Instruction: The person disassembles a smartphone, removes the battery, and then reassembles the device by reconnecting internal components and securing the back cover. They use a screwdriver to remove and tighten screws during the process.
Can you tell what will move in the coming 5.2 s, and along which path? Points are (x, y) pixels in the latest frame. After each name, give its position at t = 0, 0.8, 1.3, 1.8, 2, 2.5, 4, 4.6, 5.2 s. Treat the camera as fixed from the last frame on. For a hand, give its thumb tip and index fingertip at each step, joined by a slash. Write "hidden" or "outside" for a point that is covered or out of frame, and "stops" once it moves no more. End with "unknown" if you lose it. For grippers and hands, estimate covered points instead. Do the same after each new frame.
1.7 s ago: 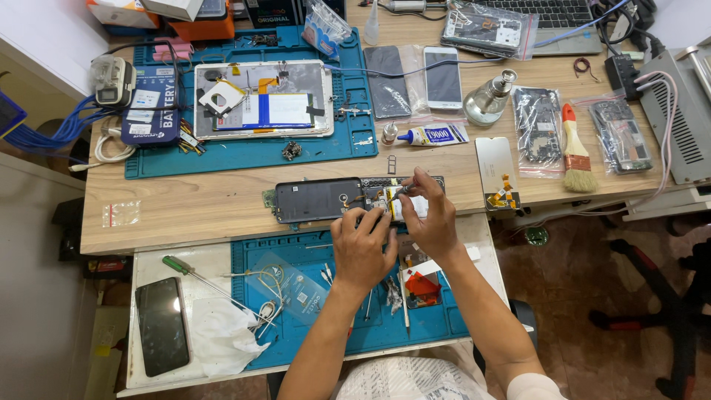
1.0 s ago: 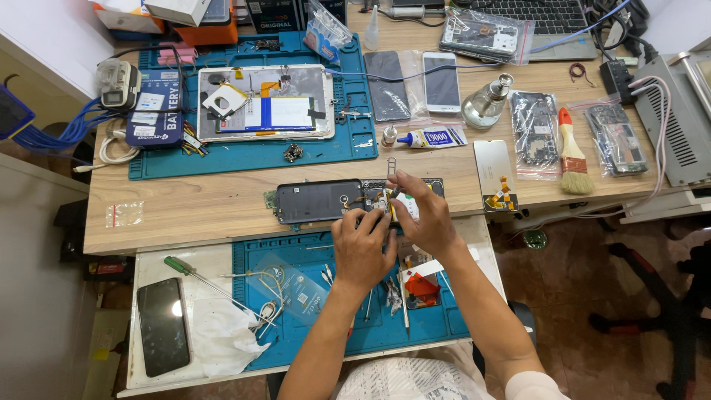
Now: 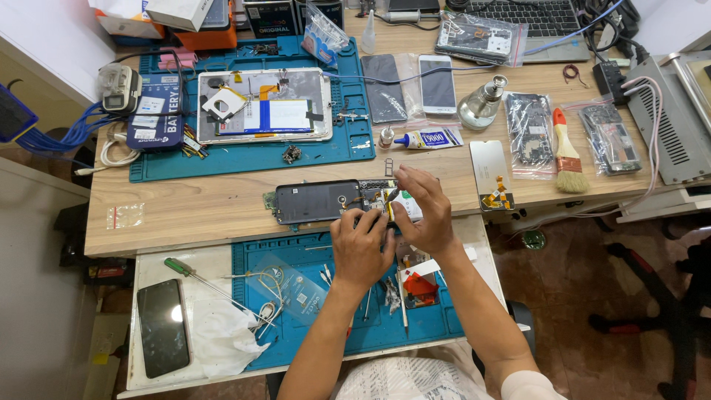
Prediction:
silver precision screwdriver with red cap: (393, 194) (391, 194) (392, 193) (391, 193) (393, 193) (395, 189) (426, 177) (417, 195) (418, 198)
left hand: (388, 228)/(386, 215) (388, 229)/(387, 216) (389, 227)/(386, 216) (388, 227)/(386, 215) (387, 225)/(385, 215) (389, 226)/(387, 215) (373, 217)/(376, 207) stops
right hand: (392, 200)/(395, 170) (391, 197)/(392, 172) (389, 195)/(396, 169) (387, 196)/(392, 174) (383, 198)/(395, 174) (388, 196)/(401, 171) (418, 183)/(449, 149) (411, 203)/(440, 164) (410, 206)/(439, 167)

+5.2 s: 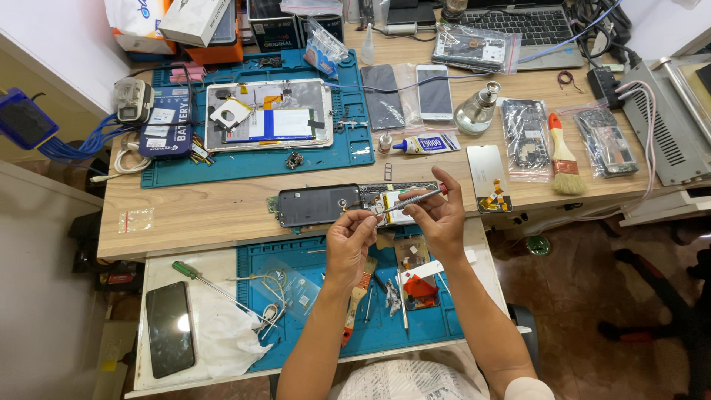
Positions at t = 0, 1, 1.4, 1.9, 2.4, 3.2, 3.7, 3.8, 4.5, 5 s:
silver precision screwdriver with red cap: (416, 200) (417, 201) (418, 198) (406, 175) (397, 173) (388, 175) stops
left hand: (374, 218)/(373, 214) (379, 221)/(378, 215) (387, 228)/(380, 211) (395, 235)/(386, 217) stops
right hand: (408, 208)/(435, 170) (408, 207)/(437, 171) (415, 202)/(441, 169) (398, 181)/(421, 149) (391, 180)/(409, 148) (382, 182)/(393, 152) (381, 183)/(392, 149) (383, 180)/(389, 153) stops

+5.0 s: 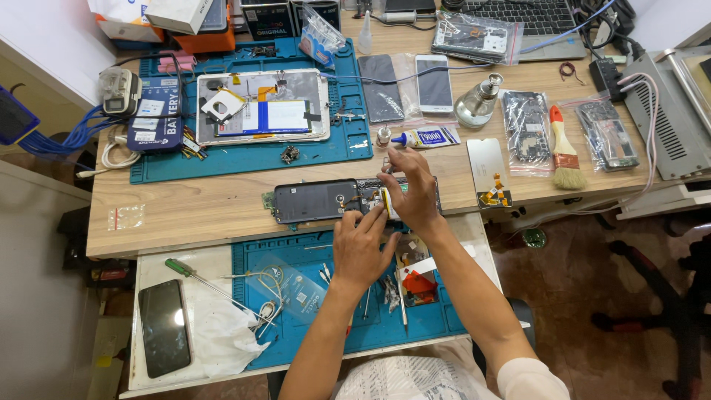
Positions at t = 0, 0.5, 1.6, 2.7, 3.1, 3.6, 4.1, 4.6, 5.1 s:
silver precision screwdriver with red cap: (388, 173) (386, 172) (429, 152) stops
dark phone back cover: (317, 201) (317, 201) (316, 202) (356, 197) (402, 199) (400, 200) (396, 201) (395, 201) (395, 183)
left hand: (397, 231)/(385, 212) (396, 231)/(384, 212) (406, 239)/(397, 228) (424, 258)/(417, 251) (431, 262)/(423, 257) (430, 263)/(422, 255) (429, 267)/(420, 256) (428, 273)/(422, 259) (434, 267)/(426, 252)
right hand: (380, 174)/(389, 149) (378, 176)/(386, 151) (368, 200)/(361, 185) (367, 212)/(326, 158) (423, 218)/(411, 172) (417, 224)/(412, 182) (416, 219)/(397, 192) (410, 220)/(399, 193) (426, 201)/(419, 182)

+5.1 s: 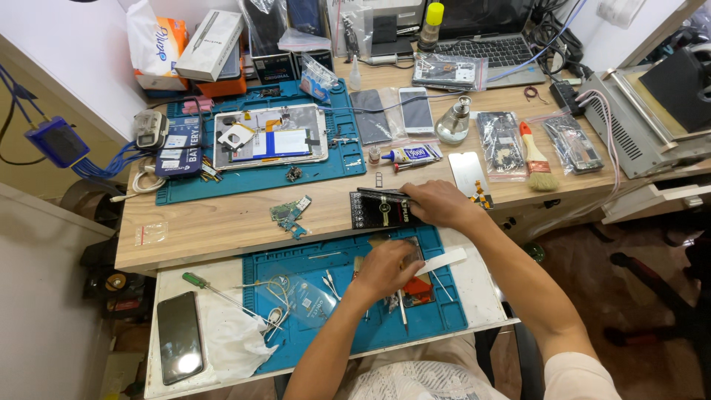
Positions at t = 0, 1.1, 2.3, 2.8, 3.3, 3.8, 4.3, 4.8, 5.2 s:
smartphone body: (386, 196) (365, 232) (369, 216) (382, 216) (384, 224) (402, 224) (403, 222) (407, 229) (406, 235)
dark phone back cover: (386, 192) (366, 236) hidden hidden hidden (404, 225) (405, 224) (408, 230) (402, 235)
left hand: (423, 261)/(416, 250) (356, 230)/(362, 203) (372, 221)/(362, 207) (384, 241)/(378, 206) (400, 257)/(394, 211) (409, 266)/(399, 213) (412, 265)/(402, 212) (410, 273)/(405, 216) (403, 277)/(405, 225)
right hand: (413, 206)/(406, 190) (395, 236)/(383, 230) (375, 253)/(392, 200) (387, 255)/(393, 198) (402, 260)/(401, 198) (401, 252)/(401, 196) (403, 251)/(407, 197) (407, 257)/(410, 206) (410, 258)/(417, 218)

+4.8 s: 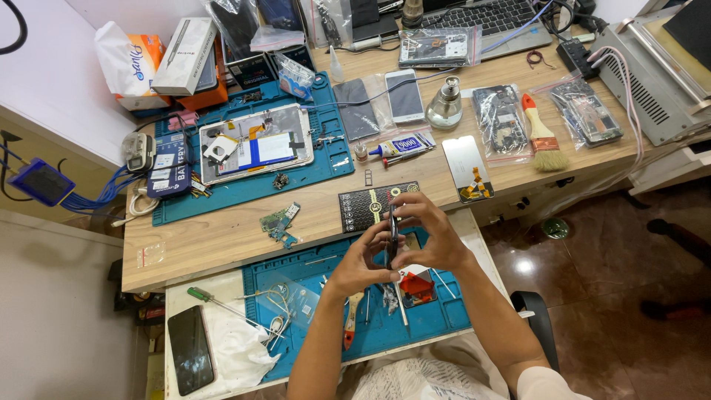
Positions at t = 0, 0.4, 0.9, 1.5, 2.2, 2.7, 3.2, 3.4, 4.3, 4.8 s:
smartphone body: (392, 236) (392, 241) (395, 241) (391, 236) (391, 234) (389, 245) (394, 267) (394, 267) (398, 253) (368, 238)
dark phone back cover: (394, 236) (390, 241) (392, 242) (388, 238) (389, 236) (386, 245) (386, 263) (386, 263) hidden hidden
left hand: (401, 280)/(394, 219) (395, 285)/(396, 227) (399, 281)/(399, 226) (396, 274)/(391, 222) (401, 276)/(393, 218) (398, 276)/(400, 225) (387, 294)/(415, 258) (386, 294)/(413, 260) (395, 263)/(418, 252) (357, 224)/(364, 222)
right hand: (393, 267)/(393, 212) (397, 267)/(400, 224) (397, 269)/(405, 223) (390, 255)/(396, 211) (388, 254)/(396, 196) (401, 230)/(392, 209) (403, 232)/(398, 230) (403, 239)/(399, 235) (408, 212)/(402, 213) (399, 214)/(388, 211)

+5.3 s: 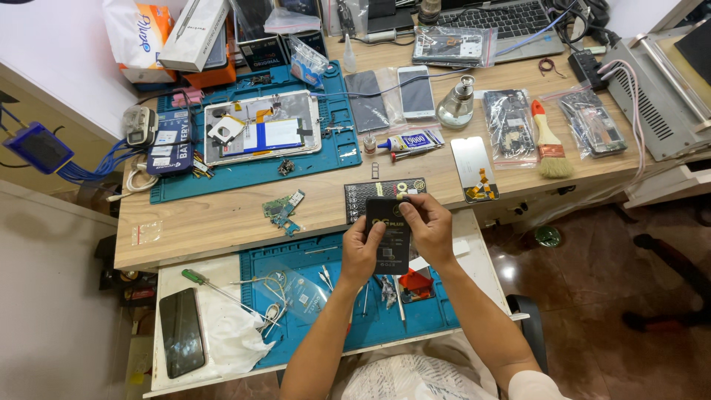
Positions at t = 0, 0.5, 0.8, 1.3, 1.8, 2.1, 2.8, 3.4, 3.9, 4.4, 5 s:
smartphone body: (388, 236) (382, 226) (357, 216) (355, 215) (362, 228) (366, 227) (399, 241) (397, 242) (400, 253) (401, 263) (403, 248)
dark phone back cover: hidden hidden hidden hidden hidden hidden (397, 241) (394, 241) (396, 252) (397, 261) (395, 247)
left hand: (383, 220)/(393, 221) (371, 214)/(380, 210) (337, 209)/(348, 204) (336, 209)/(344, 201) (389, 270)/(383, 210) (391, 266)/(387, 214) (399, 289)/(410, 244) (397, 290)/(410, 248) (396, 302)/(413, 264) (398, 301)/(419, 261) (400, 296)/(417, 255)
right hand: (405, 203)/(401, 199) (399, 207)/(394, 195) (379, 251)/(375, 217) (383, 235)/(378, 224) (391, 234)/(381, 232) (397, 231)/(403, 221) (421, 211)/(410, 208) (422, 211)/(412, 207) (419, 215)/(408, 216) (410, 238)/(398, 237) (427, 209)/(414, 181)

